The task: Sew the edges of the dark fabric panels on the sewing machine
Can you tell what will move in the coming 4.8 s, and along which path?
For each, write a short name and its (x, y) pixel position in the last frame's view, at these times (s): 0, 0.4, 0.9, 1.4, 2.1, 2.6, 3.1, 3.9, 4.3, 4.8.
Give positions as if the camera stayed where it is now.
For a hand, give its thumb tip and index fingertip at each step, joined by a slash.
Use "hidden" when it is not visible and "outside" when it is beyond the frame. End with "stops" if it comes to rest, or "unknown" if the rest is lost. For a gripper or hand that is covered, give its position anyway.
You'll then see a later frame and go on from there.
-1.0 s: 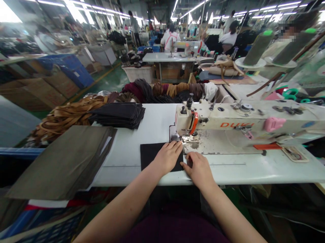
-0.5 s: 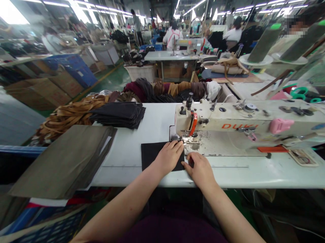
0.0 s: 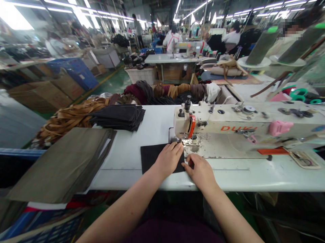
dark fabric panel: (161, 159) (161, 159) (161, 157) (163, 148) (163, 136) (163, 133) (164, 136) (117, 114) (119, 112) (119, 112)
left hand: (181, 156)/(184, 147) (179, 155)/(183, 147) (178, 155)/(183, 146) (175, 164)/(181, 158) (174, 149)/(180, 144) (176, 145)/(182, 143) (162, 125)/(164, 127) (109, 114)/(107, 118) (96, 150)/(91, 146) (78, 163)/(81, 164)
right hand: (185, 164)/(188, 163) (185, 164)/(184, 155) (185, 163)/(183, 155) (185, 157)/(183, 149) (187, 158)/(184, 149) stops

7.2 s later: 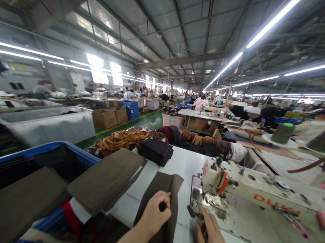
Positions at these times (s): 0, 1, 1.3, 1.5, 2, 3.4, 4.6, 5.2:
olive and black fabric panel: (160, 208) (174, 219) (175, 220) (182, 225) (182, 212) (184, 214) (180, 217) (180, 215)
left hand: (168, 209)/(167, 209) (135, 216)/(157, 206) (140, 227)/(160, 218) (154, 219)/(157, 222) (158, 202)/(159, 200) (191, 201)/(190, 201) (192, 205)/(188, 201) (196, 210)/(199, 210)

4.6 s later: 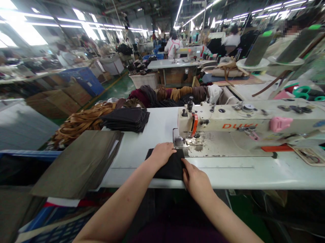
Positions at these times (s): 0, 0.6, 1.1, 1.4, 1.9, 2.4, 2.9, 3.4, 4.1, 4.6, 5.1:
olive and black fabric panel: (165, 165) (163, 164) (163, 163) (166, 157) (166, 153) (166, 153) (166, 152) (166, 145) (166, 134) stops
left hand: (175, 151)/(172, 150) (178, 154)/(180, 153) (180, 163)/(185, 155) (182, 157)/(187, 150) (182, 153)/(187, 147) (180, 153)/(186, 146) (180, 156)/(185, 151) (179, 163)/(185, 158) (177, 149)/(184, 144) (177, 146)/(184, 141) unknown
right hand: (186, 170)/(183, 159) (186, 170)/(184, 159) (187, 171)/(185, 161) (188, 164)/(187, 155) (188, 161)/(187, 152) (189, 161)/(187, 152) (189, 162)/(187, 154) (188, 158)/(186, 153) (190, 157)/(187, 145) (191, 157)/(187, 146) (193, 157)/(188, 146)

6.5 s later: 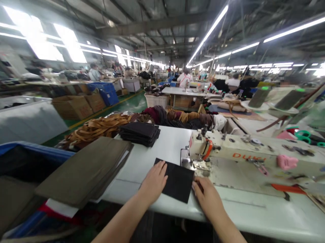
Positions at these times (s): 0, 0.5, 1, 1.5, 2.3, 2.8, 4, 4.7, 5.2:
olive and black fabric panel: (172, 180) (173, 184) (173, 181) (173, 182) (171, 181) (173, 181) (174, 178) (176, 166) (176, 157)
left hand: (165, 177)/(167, 166) (168, 180)/(167, 167) (171, 181)/(167, 166) (172, 185)/(166, 166) (189, 185)/(194, 175) (191, 181)/(195, 173) (190, 180)/(195, 170) (188, 185)/(192, 179) (186, 173)/(192, 169)
right hand: (196, 183)/(194, 183) (191, 192)/(197, 199) (191, 194)/(197, 201) (191, 195)/(196, 198) (191, 192)/(197, 190) (195, 189)/(199, 188) (197, 188)/(194, 180) (195, 184)/(194, 175) (197, 183)/(195, 173)

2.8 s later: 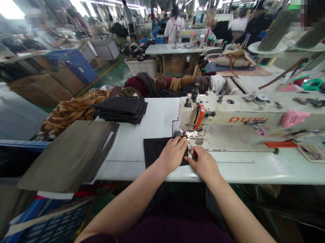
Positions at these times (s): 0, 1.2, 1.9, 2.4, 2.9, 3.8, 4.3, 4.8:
olive and black fabric panel: (165, 153) (165, 150) (167, 139) (166, 129) (167, 127) (160, 125) (123, 105) (121, 106)
left hand: (184, 150)/(188, 142) (183, 149)/(187, 139) (180, 154)/(185, 148) (179, 143)/(184, 139) (178, 137)/(184, 136) (153, 115)/(153, 116) (115, 108)/(115, 107) (94, 148)/(86, 143)
right hand: (188, 156)/(192, 155) (189, 155)/(187, 148) (188, 152)/(187, 143) stops

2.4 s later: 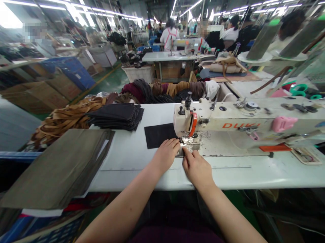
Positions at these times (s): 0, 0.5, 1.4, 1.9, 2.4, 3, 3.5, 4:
olive and black fabric panel: (162, 136) (163, 133) (156, 131) (119, 112) stops
left hand: (175, 149)/(181, 145) (174, 143)/(180, 142) (149, 122)/(149, 122) (111, 116)/(110, 114) (87, 157)/(79, 152) (74, 170)/(74, 171) (74, 168)/(75, 168) (60, 162)/(61, 163)

